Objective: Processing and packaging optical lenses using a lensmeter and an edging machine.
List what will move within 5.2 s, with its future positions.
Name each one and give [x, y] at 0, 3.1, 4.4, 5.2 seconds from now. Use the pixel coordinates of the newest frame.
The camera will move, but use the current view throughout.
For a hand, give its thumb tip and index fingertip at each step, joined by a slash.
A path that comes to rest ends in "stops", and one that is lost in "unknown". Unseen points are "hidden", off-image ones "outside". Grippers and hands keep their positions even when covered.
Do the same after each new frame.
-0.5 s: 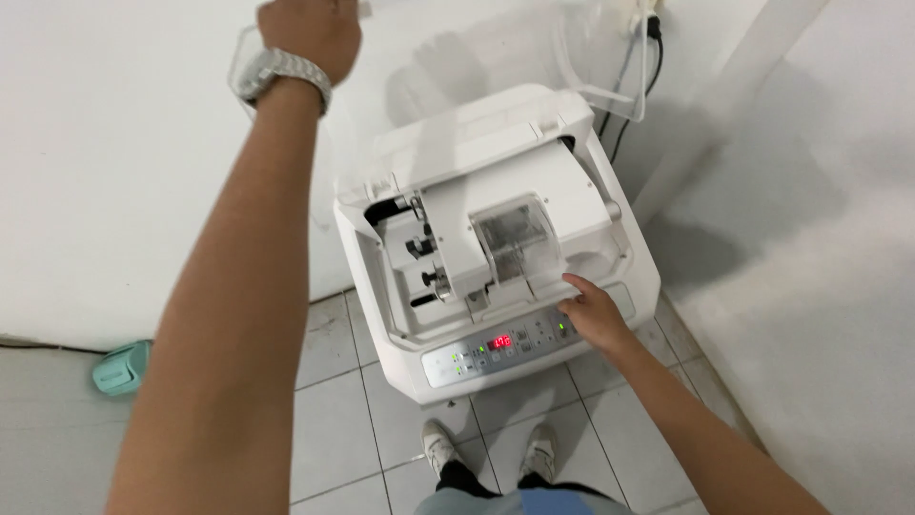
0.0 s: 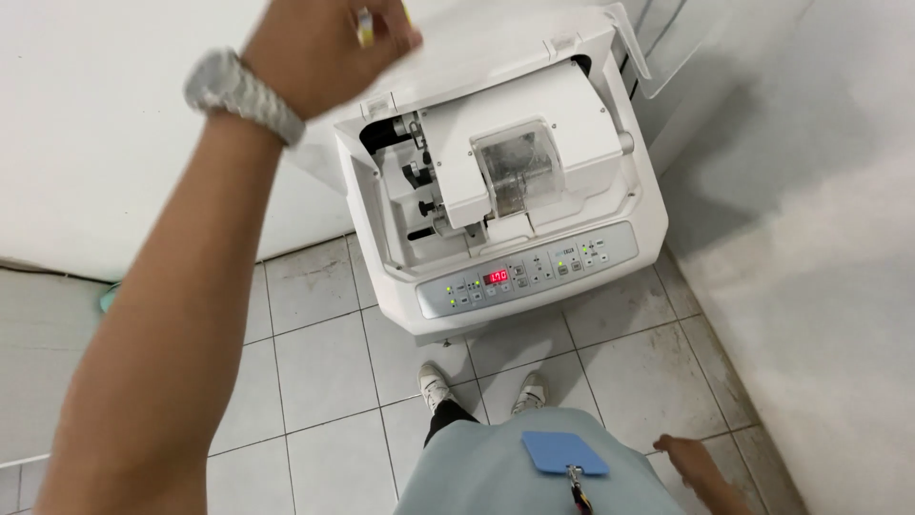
left hand: [416, 47]/[399, 58] outside outside outside
right hand: [653, 440]/[662, 444] outside outside outside

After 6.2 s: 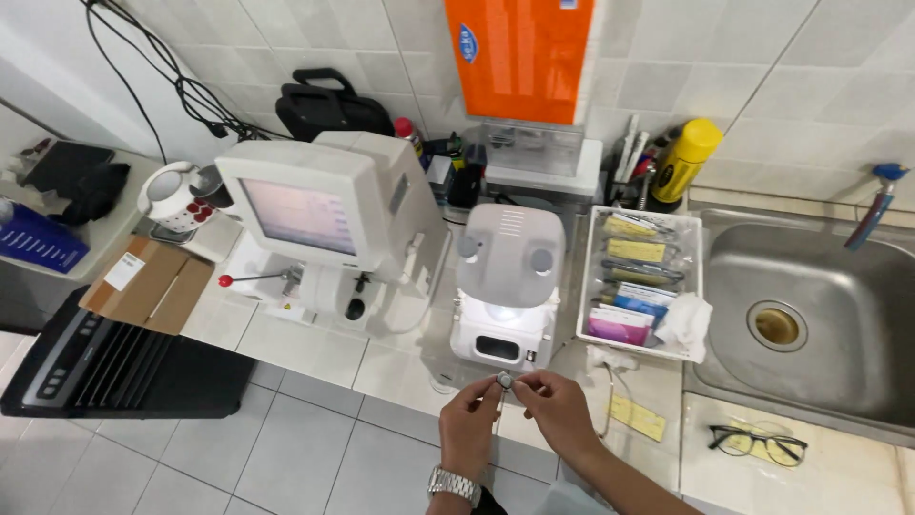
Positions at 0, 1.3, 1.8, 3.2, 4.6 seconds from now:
small round black lens block: [505, 381] [462, 319] [462, 316] [470, 306] [470, 306]
left hand: [497, 387]/[500, 380] [455, 306]/[457, 304] [454, 306]/[454, 302] [454, 315]/[459, 309] [458, 309]/[465, 323]
right hand: [513, 383]/[511, 391] [449, 300]/[451, 323] [448, 296]/[451, 321] [454, 252]/[479, 242] [458, 253]/[477, 243]

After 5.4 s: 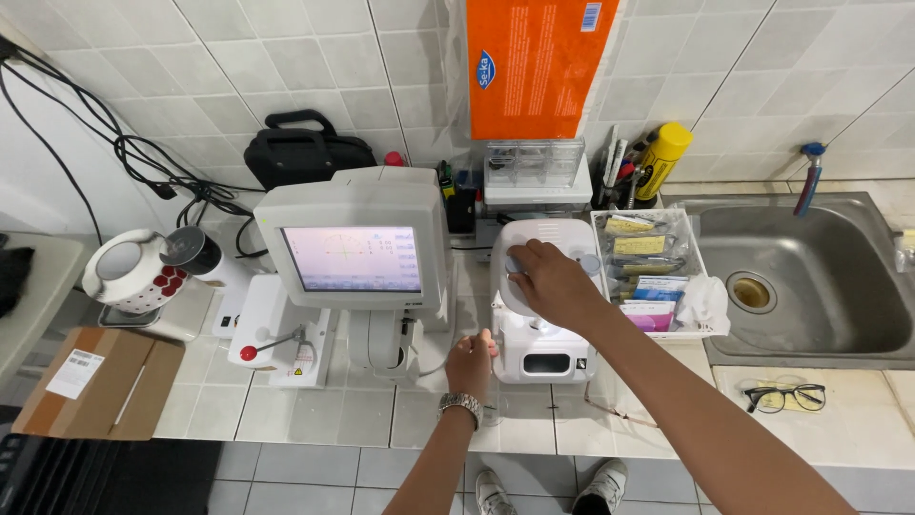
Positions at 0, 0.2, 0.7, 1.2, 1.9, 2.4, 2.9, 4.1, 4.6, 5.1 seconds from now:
small round black lens block: hidden hidden hidden hidden [511, 271] hidden hidden [503, 322] [499, 365] [597, 428]
left hand: [486, 332]/[494, 347] [491, 317]/[492, 334] [511, 254]/[492, 258] [511, 264]/[490, 261] [514, 265]/[489, 258] [476, 311]/[483, 327] [482, 312]/[493, 329] [504, 320]/[497, 336] [499, 360]/[500, 366] [558, 459]/[563, 466]
right hand: [515, 274]/[513, 258] [516, 273]/[511, 257] [515, 276]/[507, 262] [515, 279]/[508, 266] [518, 280]/[507, 261] [511, 280]/[515, 258] [505, 282]/[512, 262] [504, 333]/[510, 358] [500, 370]/[504, 387] [564, 460]/[562, 466]

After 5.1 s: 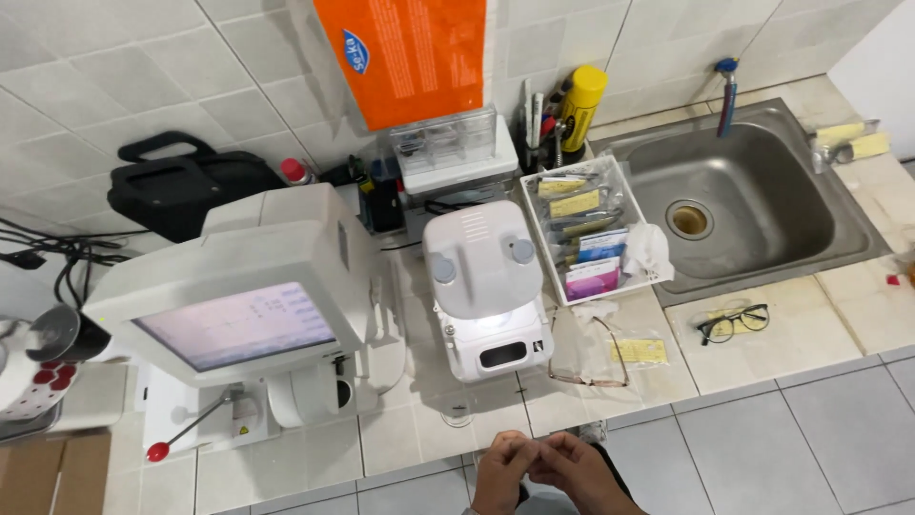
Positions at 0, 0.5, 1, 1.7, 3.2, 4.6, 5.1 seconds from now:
small round black lens block: [556, 415] [654, 450] [693, 432] [765, 397] [773, 336] stops
round clear uncut lens: [457, 409] [457, 409] [457, 409] [457, 409] [471, 419] hidden [510, 399]
clear template lens with black marking: hidden hidden hidden hidden hidden [577, 411] [511, 312]
thin brown eyeglass frame: [588, 355] [588, 355] [588, 355] [588, 355] [589, 347] [634, 350] [634, 350]
left hand: [533, 445]/[539, 450] [522, 404]/[504, 385] [537, 403]/[509, 395] [762, 380]/[763, 381] [489, 414]/[453, 401] [524, 413]/[493, 406] [483, 452]/[488, 428]
right hand: [539, 446]/[538, 450] [662, 446]/[653, 443] [706, 430]/[700, 429] [778, 401]/[767, 398] [608, 377]/[606, 373] [591, 423]/[588, 409] [521, 311]/[516, 303]

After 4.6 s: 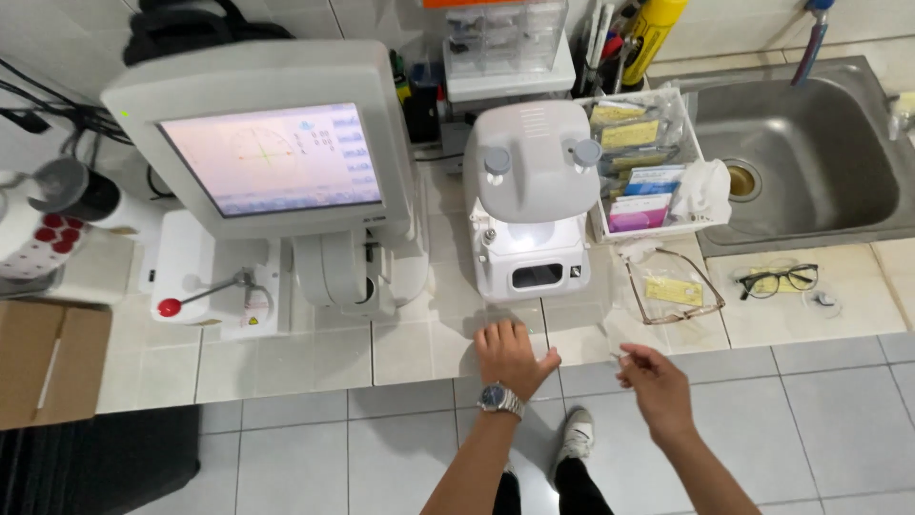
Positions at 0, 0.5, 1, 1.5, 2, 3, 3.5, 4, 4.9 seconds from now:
clear template lens with black marking: [612, 348] [561, 231] [536, 233] [532, 236] [511, 244] [464, 302] [471, 303] stops
left hand: [552, 346]/[520, 336] [507, 376]/[510, 358] [503, 301]/[498, 271] [504, 254]/[506, 226] [510, 260]/[502, 240] [454, 310]/[450, 299] [462, 308]/[459, 301] stops
right hand: [623, 362]/[621, 350] [571, 234]/[565, 227] [569, 238]/[566, 231] [562, 251]/[550, 234] [576, 262]/[572, 240] [588, 254]/[588, 246] [590, 253]/[588, 249] [589, 248]/[589, 254] [593, 245]/[593, 255]

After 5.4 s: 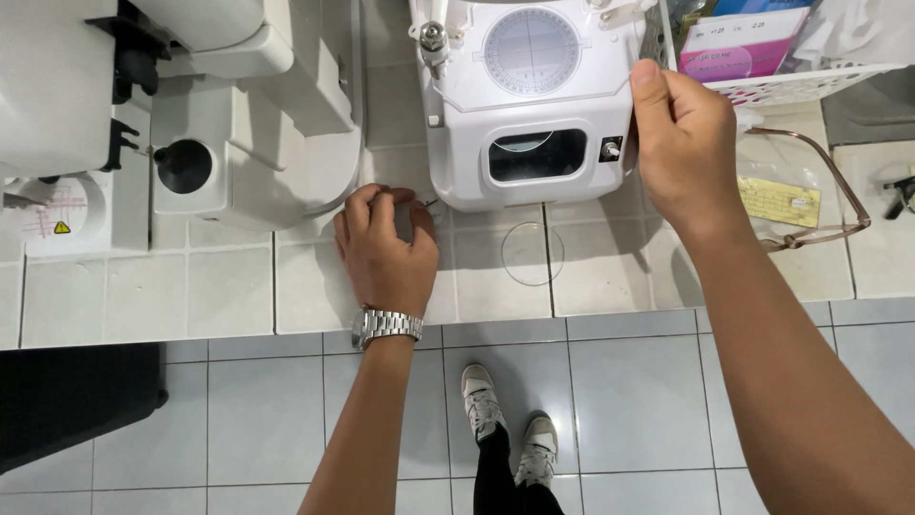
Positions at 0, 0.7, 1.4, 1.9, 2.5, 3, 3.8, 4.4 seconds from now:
round clear uncut lens: [532, 253] [532, 253] [532, 253] [535, 267] [569, 108] [576, 59] [537, 56] [527, 59]
right hand: [643, 66]/[671, 132] [641, 74]/[661, 129] [657, 91]/[650, 90] [509, 290]/[560, 245] [554, 160]/[591, 68] [558, 98]/[596, 27] [522, 101]/[554, 31] [516, 103]/[557, 40]

